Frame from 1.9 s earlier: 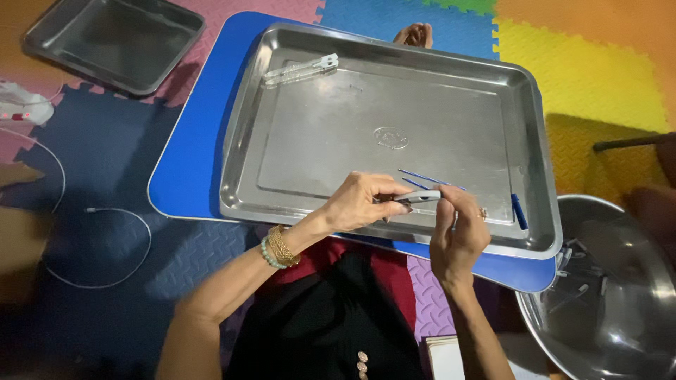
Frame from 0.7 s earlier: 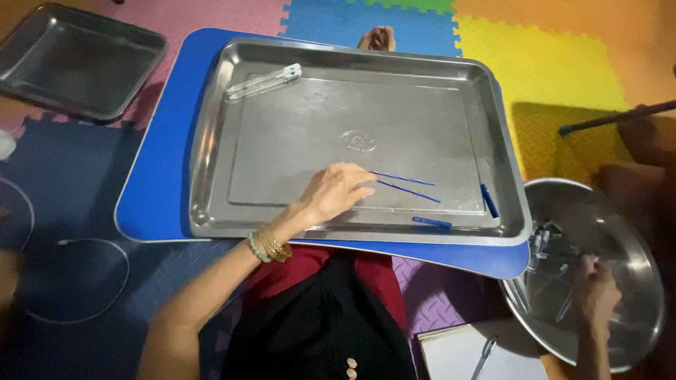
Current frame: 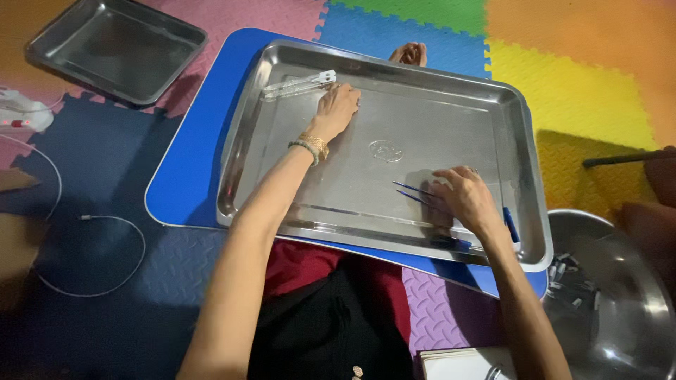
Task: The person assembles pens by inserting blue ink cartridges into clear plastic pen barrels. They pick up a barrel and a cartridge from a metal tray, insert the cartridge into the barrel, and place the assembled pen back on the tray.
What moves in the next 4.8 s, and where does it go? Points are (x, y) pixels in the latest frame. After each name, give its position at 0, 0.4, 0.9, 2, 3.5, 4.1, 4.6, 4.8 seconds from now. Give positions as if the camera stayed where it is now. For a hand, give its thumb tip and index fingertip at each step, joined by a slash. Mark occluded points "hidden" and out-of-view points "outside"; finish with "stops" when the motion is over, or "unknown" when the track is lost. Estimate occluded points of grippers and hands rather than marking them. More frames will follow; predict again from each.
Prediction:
clear pen barrel with white end: (298, 90) (298, 90) (298, 90) (297, 91) (373, 202) (371, 191) (389, 194) (396, 202)
thin blue ink cartridge: (418, 191) (414, 195) (404, 191) (393, 201) hidden hidden hidden hidden
blue pen clicker piece: (454, 243) (454, 243) (454, 243) hidden hidden (438, 234) (435, 214) (418, 217)
left hand: (355, 106)/(353, 104) (368, 173)/(374, 168) (375, 181)/(383, 175) (340, 108)/(339, 93) (378, 201)/(381, 201) (375, 194)/(399, 167) (392, 195)/(408, 175) (406, 215)/(407, 200)
right hand: (439, 193)/(435, 174) (426, 203)/(432, 199) (431, 204)/(427, 197) (415, 219)/(398, 203) (409, 206)/(394, 191) (445, 241)/(446, 234) (437, 225)/(432, 212) (422, 226)/(416, 213)

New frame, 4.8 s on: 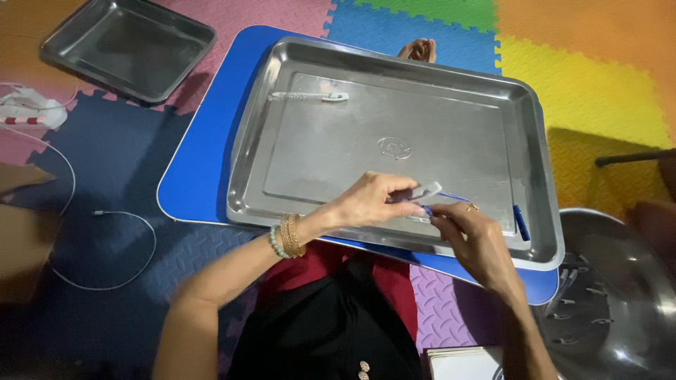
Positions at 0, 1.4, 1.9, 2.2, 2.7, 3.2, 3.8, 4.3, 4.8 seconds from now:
clear pen barrel with white end: (410, 196) (403, 213) (404, 214) (408, 215) (411, 213) stops
blue pen clicker piece: (431, 212) (458, 211) (458, 214) (457, 215) (456, 209) (456, 205) (445, 202) (444, 209) (452, 205)
left hand: (419, 210)/(419, 195) (409, 224)/(425, 203) (405, 219)/(425, 207) (410, 219)/(430, 209) (412, 217)/(434, 209) (409, 227)/(427, 200) (404, 219)/(419, 203) (405, 221)/(424, 204) (401, 221)/(418, 205)
right hand: (435, 221)/(429, 208) (474, 216)/(476, 207) (474, 215)/(474, 201) (466, 214)/(469, 203) (459, 209)/(462, 197) (460, 203)/(475, 195) (455, 204)/(458, 197) (449, 209)/(449, 206) (469, 200)/(462, 200)

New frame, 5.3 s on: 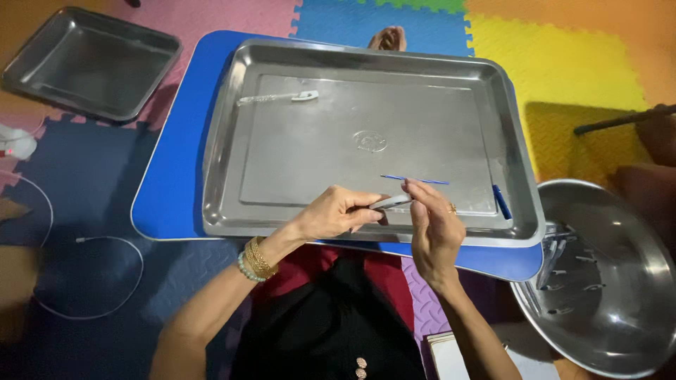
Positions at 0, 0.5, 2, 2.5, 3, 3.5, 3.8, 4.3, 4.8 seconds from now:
clear pen barrel with white end: (278, 98) (278, 98) (330, 161) (309, 153) (296, 158) stops
thin blue ink cartridge: (415, 179) (415, 179) (415, 179) (415, 179) (406, 189) (414, 185) (414, 187) (412, 190) (403, 191)
blue pen clicker piece: (406, 197) (422, 206) hidden hidden hidden hidden hidden hidden hidden
blue pen clicker piece: (502, 202) (502, 202) (440, 222) (339, 220) (341, 208) stops
left hand: (380, 217)/(393, 200) (390, 211)/(397, 201) (320, 163)/(323, 156) (317, 162)/(318, 152) (381, 174)/(385, 169) (385, 178)/(385, 176) (384, 177)/(385, 175) (386, 181)/(385, 180) (394, 186)/(393, 182)
right hand: (416, 200)/(409, 186) (420, 215)/(413, 191) (443, 227)/(438, 225) (353, 215)/(347, 209) (412, 191)/(416, 186) (425, 195)/(423, 186) (428, 196)/(427, 191) (423, 204)/(423, 193) (406, 194)/(401, 180)

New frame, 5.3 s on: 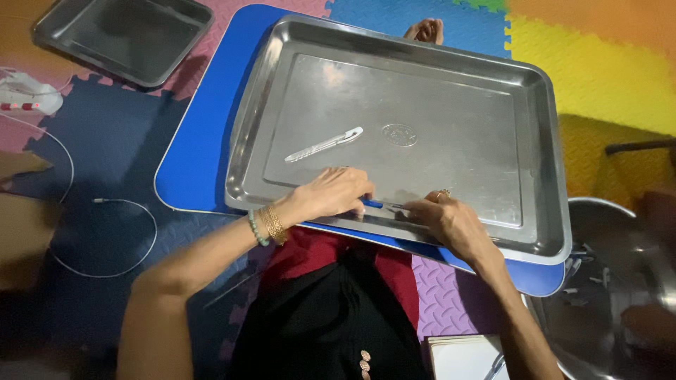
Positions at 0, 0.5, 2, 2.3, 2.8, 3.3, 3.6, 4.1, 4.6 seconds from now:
clear pen barrel with white end: (323, 145) (329, 143) (383, 199) (379, 226) (380, 250) (378, 253) (378, 255) (358, 230) (352, 217)
thin blue ink cartridge: (405, 207) (409, 198) (439, 202) (429, 229) (419, 249) hidden hidden hidden hidden
left hand: (363, 213)/(368, 199) (353, 154)/(354, 141) (381, 205)/(399, 189) (372, 231)/(393, 217) (377, 252)/(395, 237) (382, 270)/(395, 258) (382, 268)/(394, 244) (360, 240)/(370, 220) (357, 229)/(363, 208)
right hand: (417, 222)/(407, 213) (414, 213)/(408, 200) (480, 213)/(451, 203) (478, 251)/(444, 224) (464, 267)/(433, 248) (408, 311)/(380, 271) (464, 265)/(459, 227) (434, 267)/(442, 243) (387, 205)/(389, 200)

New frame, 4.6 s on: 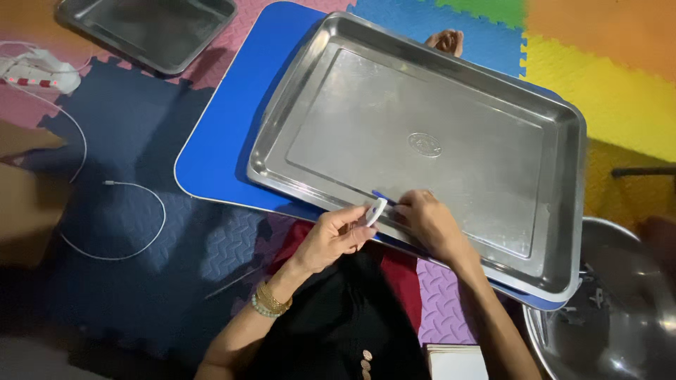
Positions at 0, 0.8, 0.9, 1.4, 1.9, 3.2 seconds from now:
clear pen barrel with white end: (370, 217) (389, 223) (393, 229) (401, 243) (405, 248) (410, 244)
blue pen clicker piece: (388, 199) (462, 216) (456, 217) (453, 226) (446, 233) (439, 234)
left hand: (373, 230)/(380, 209) (391, 232)/(404, 208) (395, 237)/(410, 214) (400, 252)/(417, 229) (402, 256)/(425, 239) (412, 245)/(427, 243)
right hand: (400, 209)/(402, 204) (481, 213)/(473, 205) (473, 214)/(464, 205) (460, 221)/(453, 216) (443, 236)/(439, 223) (438, 229)/(444, 228)

